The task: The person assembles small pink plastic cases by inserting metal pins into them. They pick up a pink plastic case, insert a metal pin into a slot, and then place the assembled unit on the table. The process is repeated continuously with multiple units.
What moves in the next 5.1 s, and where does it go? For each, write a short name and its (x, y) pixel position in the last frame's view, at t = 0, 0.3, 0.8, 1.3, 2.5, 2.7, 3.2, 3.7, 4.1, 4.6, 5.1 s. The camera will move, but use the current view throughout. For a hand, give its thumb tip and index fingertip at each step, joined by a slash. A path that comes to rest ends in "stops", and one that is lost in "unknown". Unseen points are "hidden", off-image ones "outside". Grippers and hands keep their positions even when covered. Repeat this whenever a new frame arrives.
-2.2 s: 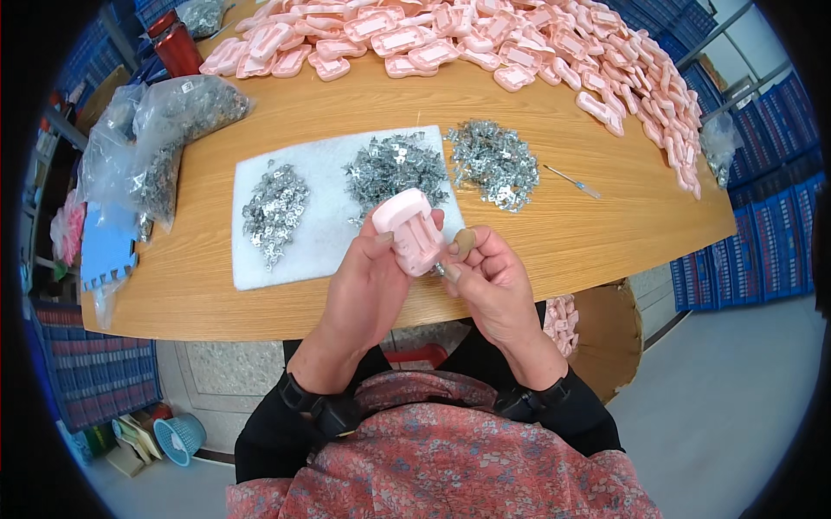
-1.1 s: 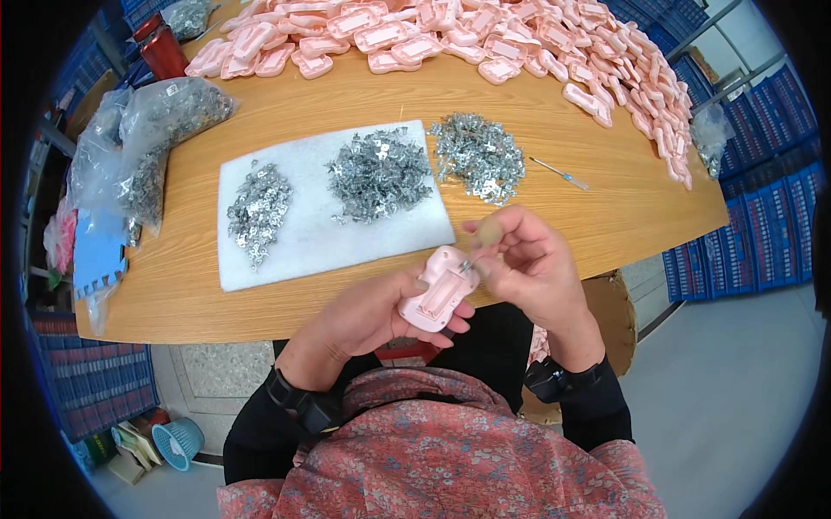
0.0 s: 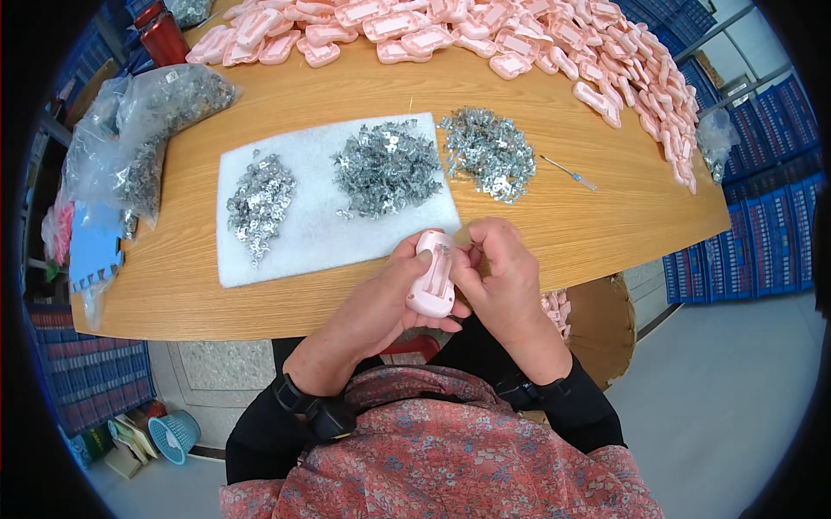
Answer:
pink plastic case: (434, 274) (434, 273) (434, 277) (436, 281) (385, 259) (432, 249) (373, 326) (296, 311) (284, 315) (284, 276) (315, 278)
small metal pin: hidden hidden hidden hidden hidden hidden hidden hidden hidden (312, 267) (329, 269)
left hand: (426, 249)/(446, 238) (423, 253)/(444, 238) (429, 260)/(442, 237) (425, 262)/(439, 234) (393, 237)/(410, 219) (411, 243)/(419, 215) (361, 305)/(392, 269) (282, 310)/(320, 261) (276, 307)/(299, 269) (293, 266)/(294, 226) (325, 265)/(327, 228)
right hand: (458, 253)/(465, 242) (462, 252)/(472, 239) (457, 257)/(463, 245) (456, 262)/(458, 245) (414, 305)/(421, 272) (437, 295)/(458, 257) (404, 270)/(404, 244) (336, 225)/(319, 208) (288, 234)/(282, 219) (320, 261)/(321, 243) (338, 271)/(340, 246)

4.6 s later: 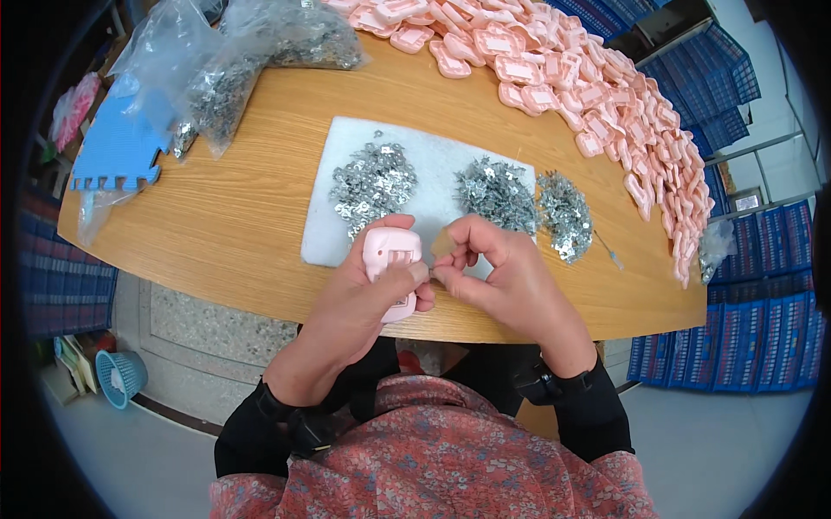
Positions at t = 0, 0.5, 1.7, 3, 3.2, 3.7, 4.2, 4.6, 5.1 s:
pink plastic case: (392, 271) (420, 282) (433, 304) (448, 322) (454, 319) (466, 329) (431, 315) (438, 319) (440, 330)
small metal pin: (431, 272) (451, 280) (452, 279) (463, 296) (464, 297) hidden hidden hidden hidden
left hand: (417, 267)/(411, 225) (447, 275)/(437, 237) (424, 253)/(464, 281) (443, 267)/(475, 274) (449, 265)/(479, 272) (474, 311)/(475, 284) (443, 282)/(470, 291) (453, 284)/(479, 294) (457, 304)/(480, 320)
right hand: (442, 270)/(448, 253) (459, 284)/(468, 262) (461, 295)/(459, 271) (475, 292)/(469, 287) (485, 288)/(476, 282) (487, 298)/(482, 288) (495, 303)/(497, 283) (488, 308)/(498, 283) (478, 312)/(486, 293)

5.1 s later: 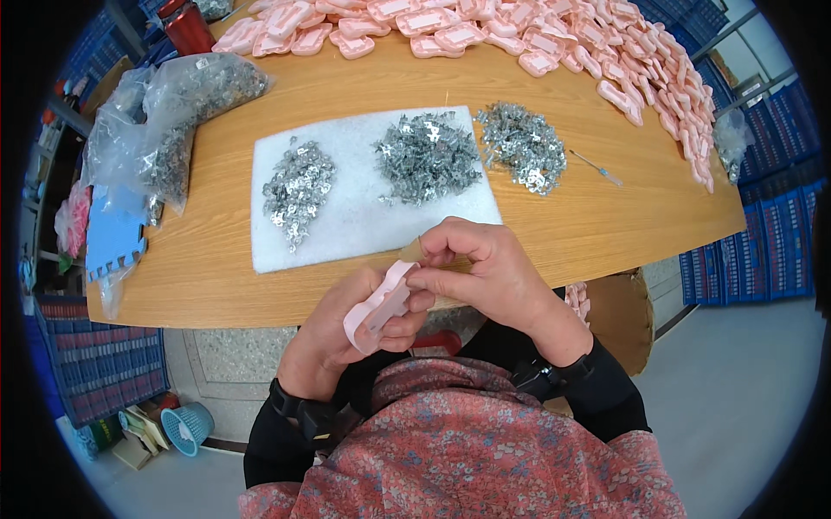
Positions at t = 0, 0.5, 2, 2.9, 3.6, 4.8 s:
pink plastic case: (380, 306) (385, 304) (319, 298) (359, 245) (391, 264) (412, 296)
small metal pin: hidden hidden hidden (400, 227) (397, 238) (414, 269)
left hand: (392, 275)/(425, 286) (366, 277)/(392, 249) (317, 280)/(344, 244) (385, 231)/(382, 199) (354, 217)/(413, 225) (390, 234)/(440, 267)
right hand: (417, 278)/(424, 255) (437, 234)/(434, 219) (407, 197)/(389, 189) (413, 225)/(408, 201) (411, 238)/(411, 220) (416, 261)/(416, 250)

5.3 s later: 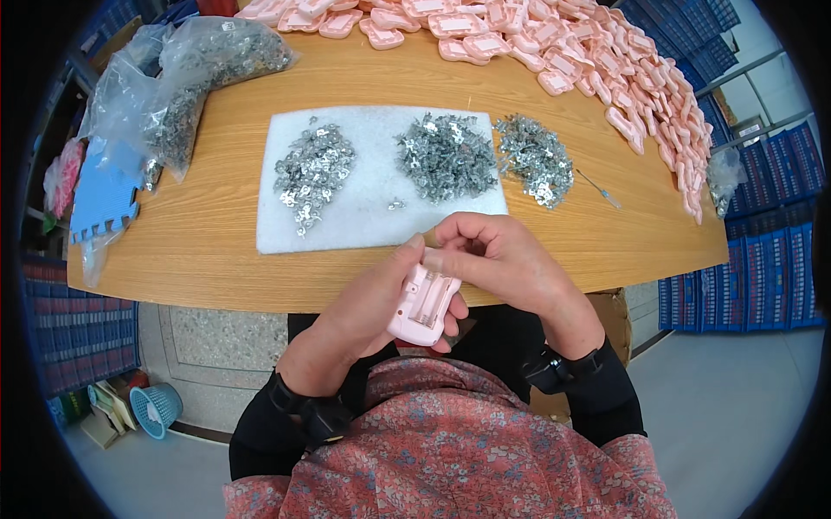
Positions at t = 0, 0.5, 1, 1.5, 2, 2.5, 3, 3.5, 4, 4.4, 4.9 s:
pink plastic case: (425, 298) (434, 291) (396, 276) (399, 278) (518, 309) hidden hidden hidden hidden hidden hidden
pink plastic case: hidden hidden hidden hidden hidden (505, 28) (505, 28) (452, 29) (418, 231) (404, 241) (397, 249)
left hand: (411, 236)/(459, 276) (424, 264)/(433, 229) (401, 244)/(441, 249) (403, 246)/(443, 252) (491, 282)/(505, 276) (468, 82)/(458, 76) (459, 58)/(454, 42) (464, 42)/(443, 21) (413, 196)/(442, 200) (392, 208)/(424, 205) (396, 226)/(420, 202)
right hand: (435, 256)/(430, 253) (443, 252)/(439, 244) (454, 252)/(449, 234) (447, 258)/(451, 243) (555, 290)/(547, 283) (613, 338)/(615, 332) (616, 296)/(618, 292) (604, 268)/(602, 263) (567, 257)/(572, 248) (534, 201)/(537, 192) (520, 190)/(519, 181)

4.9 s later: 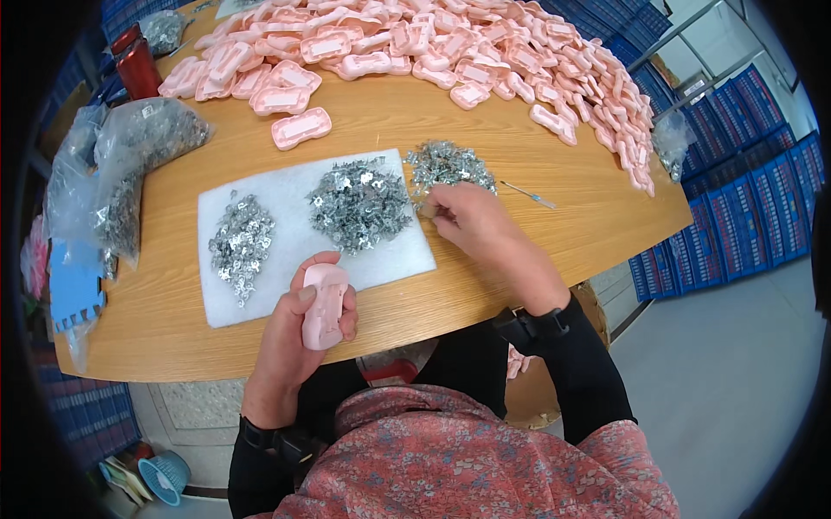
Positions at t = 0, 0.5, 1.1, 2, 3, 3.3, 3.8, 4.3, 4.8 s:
pink plastic case: (323, 306) (322, 303) (325, 304) (324, 305) (325, 302) (324, 301) (334, 308) (409, 286) (396, 278)
small metal pin: hidden hidden hidden hidden hidden hidden (496, 217) (453, 306) (437, 289)
left hand: (314, 288)/(338, 256) (327, 293)/(340, 255) (328, 296)/(340, 255) (330, 295)/(340, 255) (325, 291)/(332, 256) (323, 290)/(331, 256) (338, 298)/(342, 259) (445, 312)/(438, 257) (435, 296)/(420, 247)
right hand: (441, 218)/(437, 209) (430, 215)/(426, 208) (469, 225)/(469, 216) (469, 229)/(469, 224) (503, 224)/(503, 214) (502, 225)/(502, 220) (509, 226)/(513, 222) (464, 306)/(466, 298) (450, 302)/(451, 290)

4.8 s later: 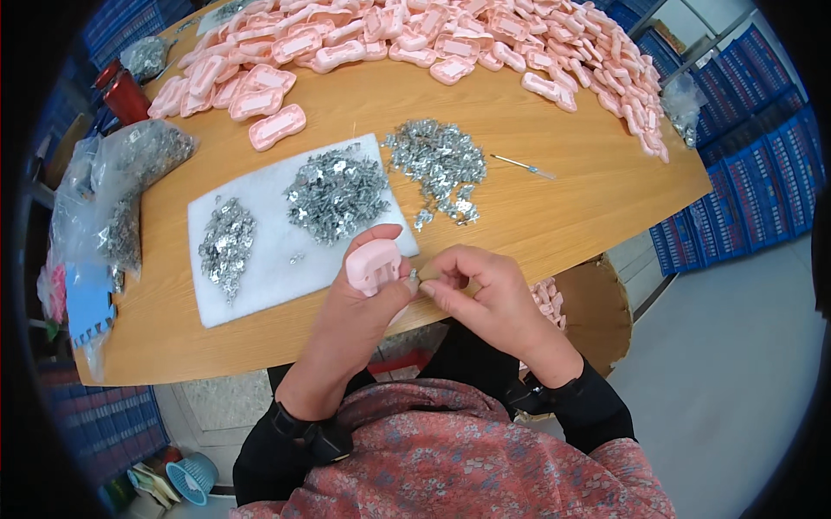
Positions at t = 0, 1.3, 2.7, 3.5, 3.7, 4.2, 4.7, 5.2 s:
pink plastic case: (374, 267) (350, 268) (395, 311) (394, 319) (395, 319) (397, 316) (345, 299) (393, 279)
small metal pin: (414, 276) (412, 294) (400, 289) (399, 297) (399, 297) hidden hidden hidden
left hand: (412, 284)/(395, 233) (313, 228)/(361, 207) (375, 273)/(413, 269) (380, 269)/(418, 271) (377, 272)/(413, 266) (382, 288)/(395, 263) (347, 271)/(379, 261) (374, 266)/(383, 243)
right hand: (428, 289)/(430, 276) (419, 307)/(420, 300) (421, 301)/(428, 285) (403, 290)/(408, 286) (410, 289)/(406, 285) (420, 283)/(416, 276) (406, 300)/(396, 287) (401, 322)/(408, 279)

